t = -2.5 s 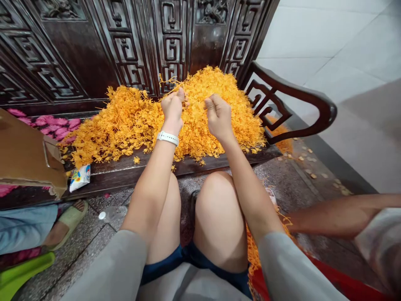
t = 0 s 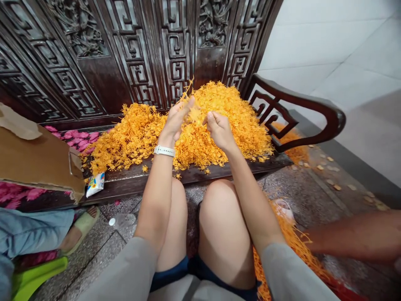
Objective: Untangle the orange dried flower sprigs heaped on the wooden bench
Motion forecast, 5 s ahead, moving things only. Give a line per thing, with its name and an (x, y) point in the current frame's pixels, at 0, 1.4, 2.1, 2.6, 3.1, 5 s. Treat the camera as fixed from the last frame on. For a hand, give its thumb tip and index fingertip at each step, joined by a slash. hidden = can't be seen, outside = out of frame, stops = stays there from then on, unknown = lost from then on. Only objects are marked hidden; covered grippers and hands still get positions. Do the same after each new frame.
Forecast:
orange flower sprig: hidden (195, 115) (206, 121) (181, 107) (203, 123) (207, 95)
right hand: (208, 111)/(206, 125) (212, 110)/(206, 109) (213, 106)/(211, 115) (225, 103)/(219, 115) (209, 107)/(209, 120) (230, 118)/(237, 114)

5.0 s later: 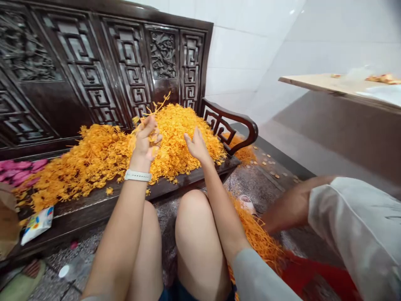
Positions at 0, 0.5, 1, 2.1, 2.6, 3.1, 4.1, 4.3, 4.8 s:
orange flower sprig: (154, 112) (177, 136) (158, 132) (167, 131) (174, 140) (179, 140) (176, 136) (176, 137) (173, 132)
left hand: (154, 114)/(151, 118) (173, 114)/(189, 119) (167, 122)/(172, 123) (172, 132)/(167, 131) (174, 134)/(169, 137) (180, 133)/(177, 133) (174, 132)/(173, 130) stops
right hand: (181, 129)/(189, 126) (175, 130)/(173, 139) (165, 134)/(166, 133) (168, 130)/(165, 131) (173, 127)/(172, 130) (181, 125)/(181, 135) (173, 127)/(174, 128) (174, 126)/(177, 131) (175, 128)/(176, 135)

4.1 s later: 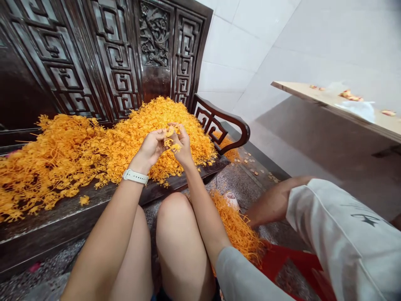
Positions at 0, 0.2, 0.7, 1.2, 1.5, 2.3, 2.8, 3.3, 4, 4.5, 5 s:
orange flower sprig: (172, 137) (171, 139) (168, 133) (168, 142) (171, 140) (150, 123) (125, 96) (118, 110) (118, 106) (128, 117) (113, 105)
left hand: (169, 132)/(169, 130) (169, 130)/(166, 129) (172, 132)/(169, 130) (171, 131)/(168, 134) (174, 129)/(169, 133) (156, 122)/(152, 126) (141, 113)/(139, 111) (144, 117)/(144, 121) (147, 119)/(150, 119) (134, 123)/(132, 123) (129, 111)/(131, 111)
right hand: (170, 127)/(170, 127) (171, 125)/(174, 132) (171, 128)/(171, 135) (171, 125)/(169, 140) (177, 122)/(176, 136) (199, 119)/(188, 135) (175, 102)/(173, 109) (142, 125)/(155, 134) (155, 128)/(154, 134) (143, 134)/(159, 147) (164, 124)/(165, 128)

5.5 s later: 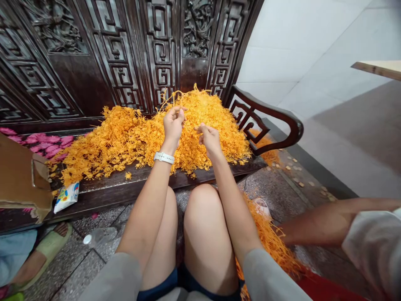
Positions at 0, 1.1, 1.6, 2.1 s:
orange flower sprig: (176, 97) (194, 76) (122, 71) (373, 243)
left hand: (183, 109)/(187, 111) (181, 111)/(182, 114) (129, 88)/(135, 100) (236, 169)/(238, 161)
right hand: (199, 123)/(199, 126) (233, 142)/(226, 164) (211, 126)/(217, 132) (205, 130)/(199, 132)

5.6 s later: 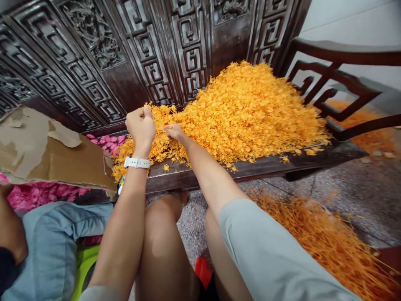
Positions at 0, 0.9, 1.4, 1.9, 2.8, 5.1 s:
orange flower sprig: (155, 121) (122, 115) (99, 87) (184, 73) (190, 101) (197, 114)
left hand: (147, 105)/(151, 119) (72, 81)/(91, 99) (36, 39)/(75, 70) (181, 104)/(177, 114) (184, 87)/(189, 96) (203, 116)/(199, 120)
right hand: (158, 128)/(161, 127) (165, 133)/(169, 126) (161, 137)/(168, 126) (182, 72)/(176, 87) (208, 106)/(204, 113) (206, 96)/(202, 98)

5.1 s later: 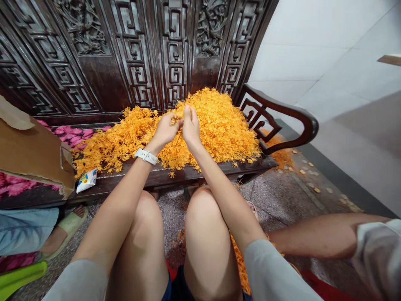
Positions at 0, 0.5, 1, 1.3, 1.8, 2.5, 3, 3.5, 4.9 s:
orange flower sprig: (178, 117) (175, 109) (181, 121) (180, 119) (177, 120) (165, 121) (169, 117) (174, 120) (179, 144)
left hand: (182, 119)/(179, 122) (178, 103)/(174, 112) (189, 113)/(179, 124) (186, 112)/(176, 123) (180, 106)/(173, 123) (163, 99)/(166, 113) (171, 102)/(172, 112) (173, 99)/(175, 105) unknown
right hand: (187, 104)/(183, 105) (180, 105)/(180, 107) (187, 100)/(180, 109) (184, 98)/(178, 109) (188, 95)/(176, 113) (205, 82)/(198, 94) (171, 113)/(173, 120) (173, 113)/(179, 118) (216, 82)/(192, 107)

